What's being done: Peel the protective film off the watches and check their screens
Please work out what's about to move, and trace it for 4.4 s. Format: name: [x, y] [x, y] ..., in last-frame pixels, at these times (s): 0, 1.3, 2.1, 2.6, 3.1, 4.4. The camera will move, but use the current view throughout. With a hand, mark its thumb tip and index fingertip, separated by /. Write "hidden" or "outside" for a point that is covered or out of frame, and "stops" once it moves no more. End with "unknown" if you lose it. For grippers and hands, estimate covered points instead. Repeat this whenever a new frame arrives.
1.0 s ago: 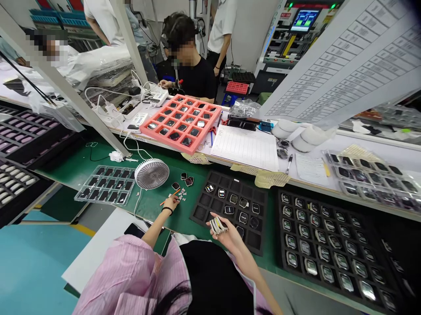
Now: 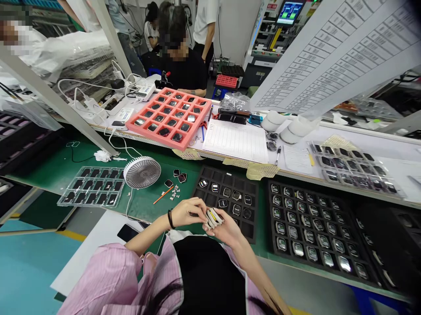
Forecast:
stack of smartwatches: [213, 218] [213, 229] [253, 226] [254, 223] stops
left hand: [208, 223]/[208, 224] [212, 233]/[205, 224] [221, 206]/[225, 201] [237, 210]/[240, 202] [237, 211]/[239, 205] [247, 202]/[249, 196]
right hand: [212, 208]/[207, 213] [212, 218]/[207, 224] [258, 221]/[254, 217] [260, 221]/[256, 216] stops

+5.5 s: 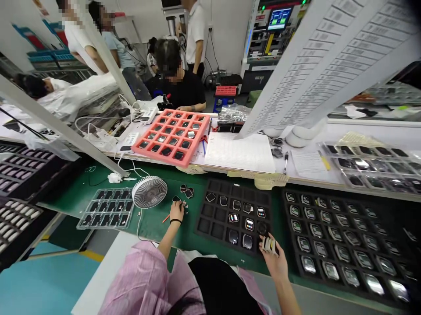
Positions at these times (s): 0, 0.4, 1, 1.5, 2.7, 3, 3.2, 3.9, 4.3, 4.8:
stack of smartwatches: [269, 245] [263, 239] [241, 210] [241, 213] [231, 217] [233, 217] [231, 219] [229, 233] stops
left hand: [181, 205]/[183, 202] [185, 198]/[183, 196] [237, 207]/[239, 205] [236, 206]/[237, 204] [190, 207]/[189, 204] [192, 203]/[190, 199] [198, 201]/[199, 198] [229, 230]/[232, 233] stops
right hand: [275, 240]/[269, 234] [268, 234]/[262, 228] [246, 207]/[242, 197] [246, 211]/[246, 199] [234, 212]/[234, 204] [237, 212]/[234, 206] [235, 211]/[229, 206] [229, 217]/[222, 226] [228, 219]/[218, 227] [227, 218]/[219, 227]

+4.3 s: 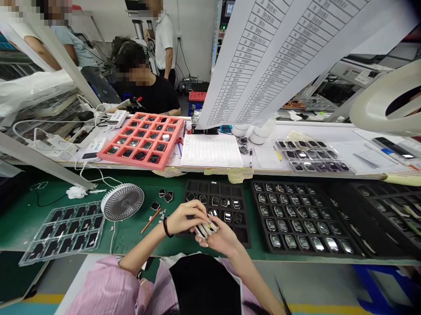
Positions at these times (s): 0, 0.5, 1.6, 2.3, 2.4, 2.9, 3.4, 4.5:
stack of smartwatches: [206, 228] [205, 228] [213, 218] [219, 224] [220, 224] [233, 220] [244, 226] [247, 225]
silver smartwatch: hidden hidden hidden hidden hidden [215, 212] [228, 211] hidden
left hand: [207, 222]/[211, 224] [207, 224]/[210, 226] [210, 227]/[219, 212] [225, 233]/[227, 214] [225, 236]/[227, 215] [213, 210]/[213, 207] [228, 211]/[233, 212] [241, 218]/[241, 215]
right hand: [206, 214]/[198, 223] [205, 213]/[198, 223] [207, 217]/[213, 201] [217, 223]/[216, 215] [217, 226]/[216, 216] [233, 217]/[233, 215] [242, 224]/[242, 220] [244, 221]/[244, 218]

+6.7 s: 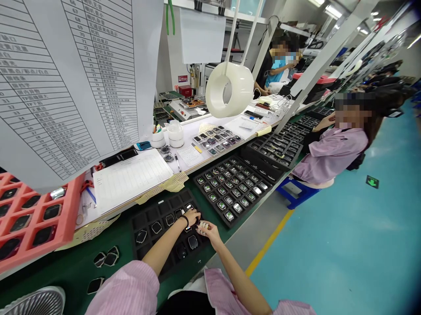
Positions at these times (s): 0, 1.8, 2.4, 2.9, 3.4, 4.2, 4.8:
stack of smartwatches: [204, 227] [204, 227] [204, 228] [204, 228] [203, 229] [164, 261] hidden
right hand: [199, 227]/[200, 222] [200, 227]/[200, 221] [200, 227]/[201, 222] [200, 227]/[201, 222] [200, 229]/[201, 223] [162, 256]/[160, 252] [155, 247]/[155, 246]

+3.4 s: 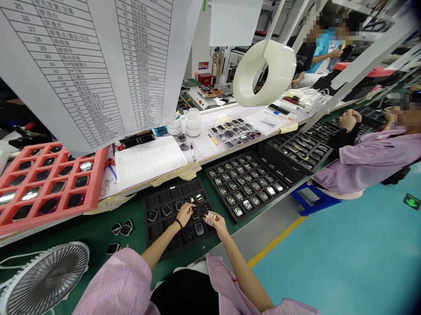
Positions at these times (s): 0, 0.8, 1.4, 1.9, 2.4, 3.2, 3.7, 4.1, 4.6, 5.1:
stack of smartwatches: [210, 217] [172, 239] hidden hidden hidden hidden hidden hidden hidden hidden
purple smartwatch: [199, 229] [199, 229] [199, 229] [199, 229] [199, 229] [199, 229] [198, 229] [196, 231] [192, 233] [187, 235]
left hand: [190, 210]/[195, 207] [169, 246]/[171, 228] [159, 259]/[162, 244] [158, 248]/[161, 239] [166, 243]/[170, 236] [186, 242]/[188, 229] [195, 234]/[198, 226] [198, 234]/[204, 225] [198, 232]/[205, 220] [187, 244]/[188, 231]
right hand: [207, 217]/[208, 211] [171, 234]/[168, 231] [164, 225]/[164, 225] [163, 235]/[162, 227] [177, 241]/[171, 233] [217, 221]/[215, 215] [218, 221]/[215, 215] [218, 221]/[215, 215] [219, 220]/[215, 215] [183, 236]/[181, 227]

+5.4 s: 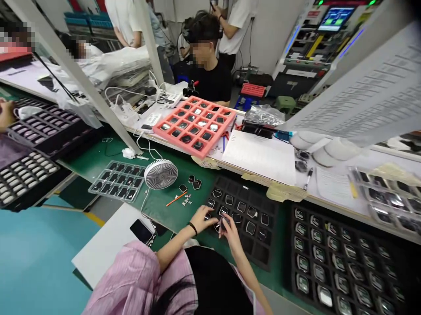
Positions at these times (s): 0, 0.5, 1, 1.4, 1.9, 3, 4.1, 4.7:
purple smartwatch: [223, 224] [233, 226] [234, 217] [235, 218] [236, 221] [226, 233] [234, 224] [236, 226]
left hand: [210, 219]/[212, 211] [189, 200]/[186, 197] [212, 201]/[213, 197] [232, 222]/[232, 222] [232, 230]/[231, 230] [223, 241]/[221, 231] [188, 201]/[187, 196] [188, 202]/[187, 199]
right hand: [224, 219]/[223, 214] [233, 221]/[232, 215] [236, 211]/[231, 205] [236, 210]/[227, 204] [235, 212]/[227, 211] [224, 224]/[220, 228] [234, 218]/[230, 214] [235, 219]/[232, 216]

